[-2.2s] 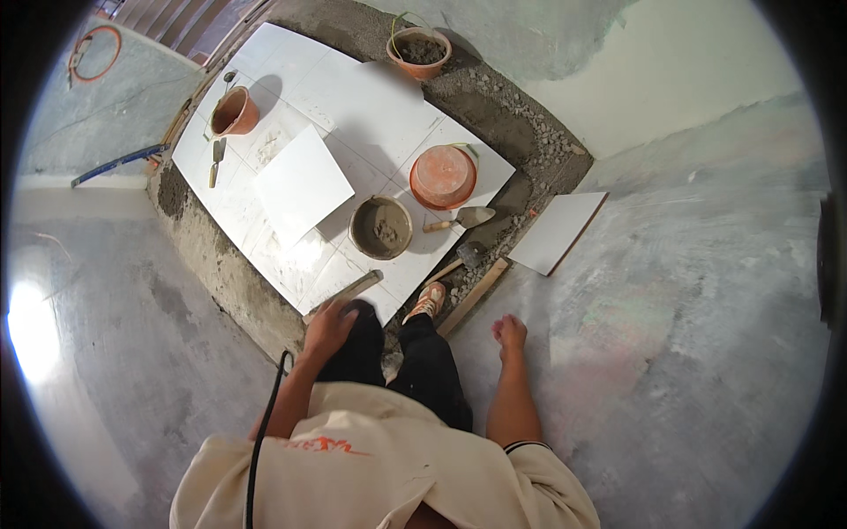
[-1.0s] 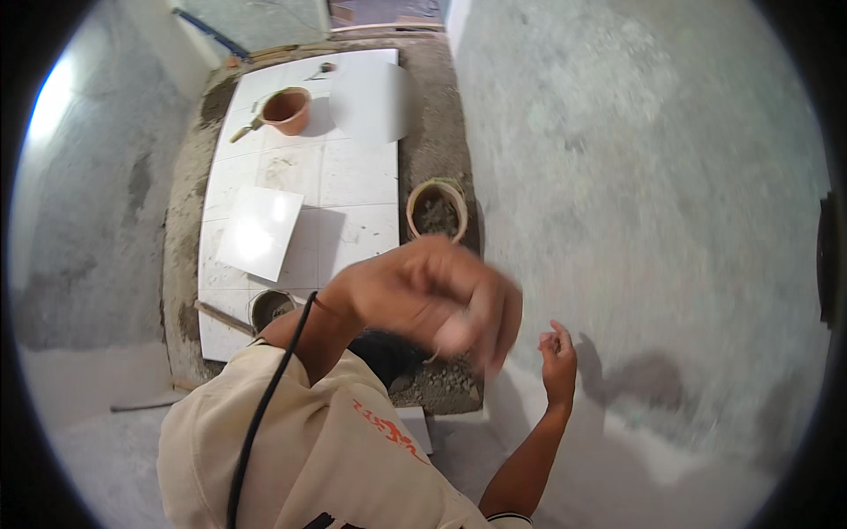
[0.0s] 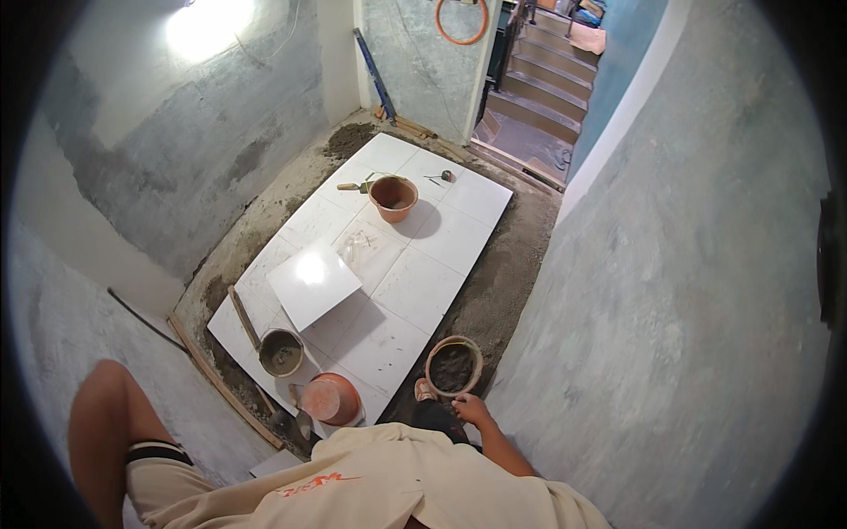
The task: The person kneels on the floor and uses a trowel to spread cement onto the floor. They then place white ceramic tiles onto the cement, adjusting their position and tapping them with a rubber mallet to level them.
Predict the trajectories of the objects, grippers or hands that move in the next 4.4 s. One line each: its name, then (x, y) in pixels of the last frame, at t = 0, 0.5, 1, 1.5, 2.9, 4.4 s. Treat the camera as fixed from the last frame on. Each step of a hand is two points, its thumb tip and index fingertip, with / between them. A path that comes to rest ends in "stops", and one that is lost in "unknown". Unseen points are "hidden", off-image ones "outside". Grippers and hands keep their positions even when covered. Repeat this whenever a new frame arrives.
orange cement bucket with yellow handle: (454, 366) (454, 370) (454, 370) (457, 381) (448, 350) (245, 313)
right hand: (455, 403)/(458, 401) (468, 379)/(469, 380) (469, 371)/(469, 373) (467, 359)/(474, 350) (412, 338)/(416, 354) (193, 279)/(190, 287)

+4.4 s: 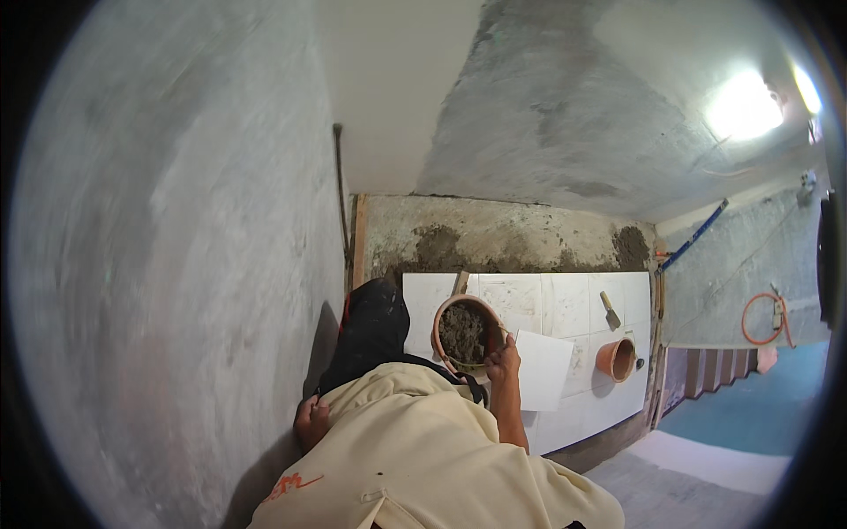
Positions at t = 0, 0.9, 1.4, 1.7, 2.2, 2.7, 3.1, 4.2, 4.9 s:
orange cement bucket with yellow handle: (468, 333) (521, 292) (527, 297) (551, 301) (624, 281) (650, 256) (649, 238) (621, 243) (619, 245)
wooden-handled trowel with rounded blade: (610, 312) (610, 312) (610, 312) (610, 312) (610, 312) (610, 312) (610, 312) (603, 320) (630, 257)
left hand: (320, 406)/(318, 404) (479, 146)/(473, 147) (543, 162)/(534, 163) (597, 182)/(589, 184) (629, 200)/(620, 205) (627, 224)/(617, 227) (618, 217)/(608, 225) (623, 220)/(610, 220) (619, 228)/(611, 228)
right hand: (513, 335)/(508, 349) (544, 319)/(535, 318) (546, 322)/(541, 316) (564, 320)/(556, 316) (642, 291)/(632, 291) (656, 248)/(651, 254) (652, 230)/(646, 238) (592, 311)/(587, 318) (625, 264)/(624, 272)

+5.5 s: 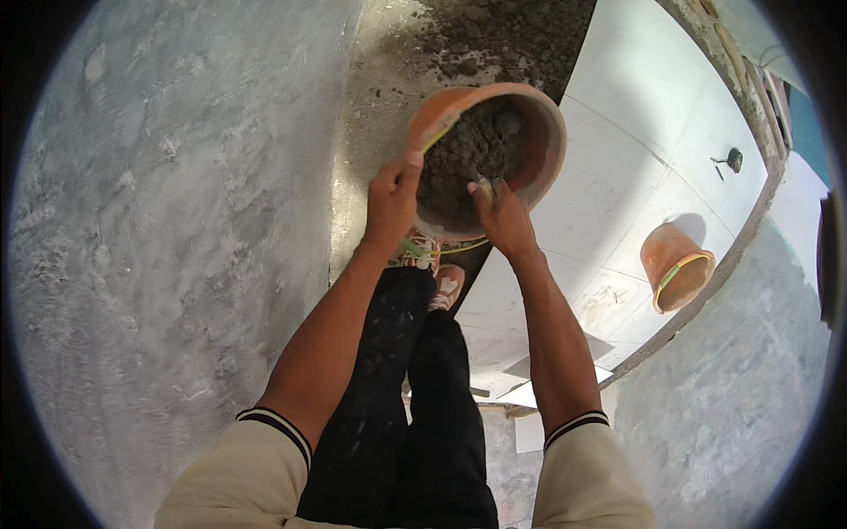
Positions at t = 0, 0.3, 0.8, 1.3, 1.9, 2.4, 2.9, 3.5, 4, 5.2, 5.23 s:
orange cement bucket with yellow handle: (484, 160) (458, 147) (435, 145) (436, 151) (434, 149) (440, 145) stops
wooden-handled trowel with rounded blade: (483, 185) (463, 178) (534, 130) outside (580, 19) outside (555, 19) outside outside outside outside
left hand: (419, 158)/(421, 158) (371, 126)/(382, 126) (356, 124)/(360, 125) (349, 133)/(358, 134) (347, 130)/(356, 130) (355, 134)/(349, 133) (365, 83)/(352, 29) (356, 72)/(339, 22) (360, 68)/(341, 21) (353, 74)/(340, 20) (353, 74)/(340, 20)
right hand: (473, 190)/(491, 194) (472, 193)/(488, 198) (561, 178)/(565, 187) outside/(612, 3) (593, 40)/(586, 57) outside (568, 50)/(577, 44) (613, 15)/(605, 24) outside outside/(611, 6) outside/(604, 9)

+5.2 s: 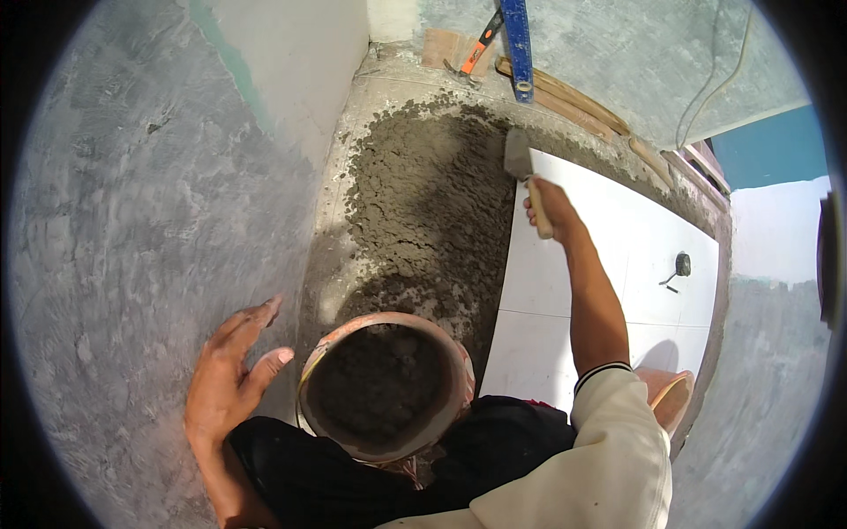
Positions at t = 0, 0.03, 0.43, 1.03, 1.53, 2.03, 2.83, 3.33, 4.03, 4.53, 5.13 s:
orange cement bucket with yellow handle: (385, 387) (385, 387) (385, 387) (385, 387) (385, 387) (385, 387) (385, 387) (385, 387) (385, 387) (384, 380) (403, 389)
wooden-handled trowel with rounded blade: (524, 172) (515, 179) (491, 159) (421, 197) (415, 176) (437, 156) (392, 124) (457, 127) (404, 120) (503, 209) (427, 372)
left hand: (288, 357)/(273, 301) (288, 357)/(273, 300) (291, 357)/(274, 303) (294, 356)/(275, 301) (296, 356)/(279, 298) (300, 354)/(284, 301) (301, 350)/(287, 306) (301, 351)/(288, 304) (308, 343)/(294, 297) (328, 352)/(323, 346) (374, 359)/(360, 352)
right hand: (537, 175)/(529, 191) (530, 182)/(523, 198) (496, 187)/(504, 195) (432, 204)/(424, 217) (454, 189)/(458, 175) (444, 156)/(440, 172) (414, 135)/(428, 134) (462, 129)/(472, 147) (429, 126)/(428, 117) (537, 246)/(541, 239) (438, 392)/(454, 385)

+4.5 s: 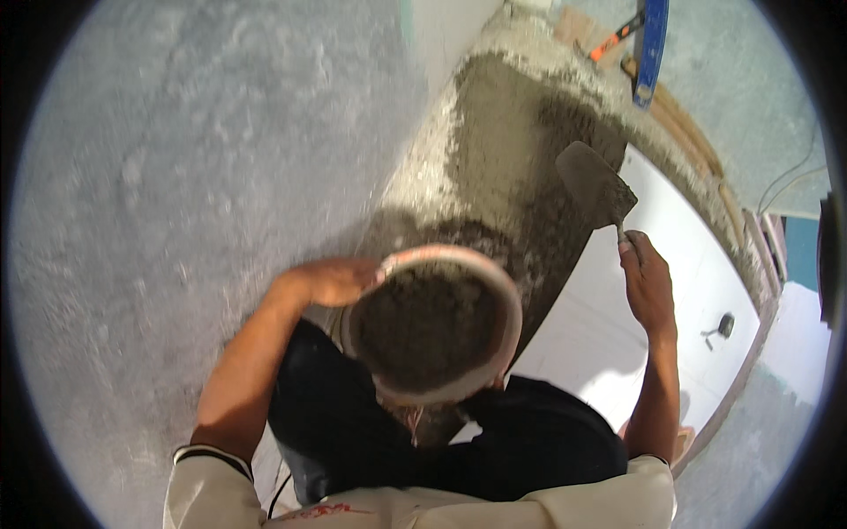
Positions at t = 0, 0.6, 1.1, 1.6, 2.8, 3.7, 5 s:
orange cement bucket with yellow handle: (431, 324) (441, 347) (429, 349) (425, 341) (426, 337) stops
wooden-handled trowel with rounded blade: (603, 198) (476, 330) (441, 342) (506, 269) (497, 125) (507, 158) (526, 91)
left hand: (390, 276)/(383, 270) (439, 297)/(422, 287) (405, 298)/(393, 295) (392, 292)/(382, 292) (388, 297)/(381, 295) (384, 295)/(374, 293) (387, 297)/(373, 297)
right hand: (625, 245)/(628, 240) (480, 354)/(496, 353) (448, 363)/(461, 356) (519, 308)/(531, 303) (513, 139)/(527, 147) (525, 164)/(524, 183) (536, 91)/(545, 112)

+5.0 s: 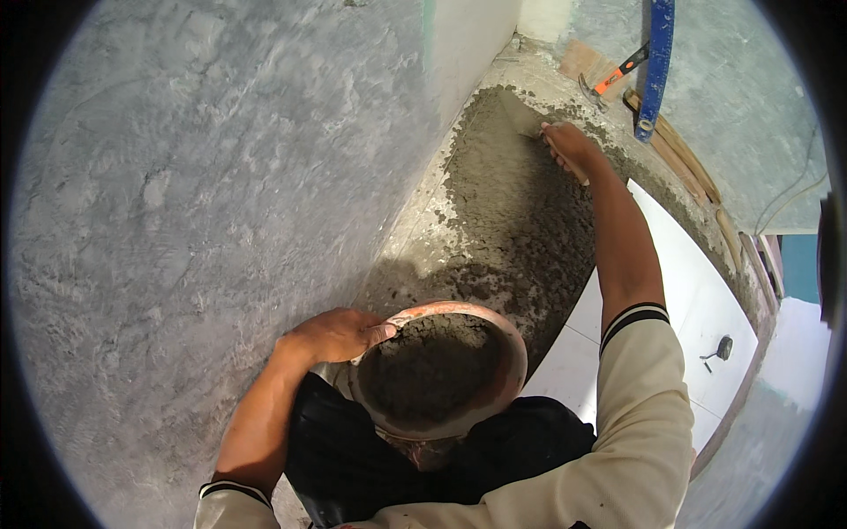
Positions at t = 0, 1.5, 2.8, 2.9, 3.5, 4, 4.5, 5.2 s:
wooden-handled trowel with rounded blade: (533, 127) (487, 159) (593, 178) (642, 192) (637, 187) (606, 197) (611, 180) (613, 198)
right hand: (544, 127)/(551, 147) (504, 165)/(516, 172) (595, 209)/(599, 211) (637, 209)/(638, 216) (639, 203)/(641, 210) (626, 221)/(632, 225) (616, 205)/(620, 214) (624, 219)/(628, 225)

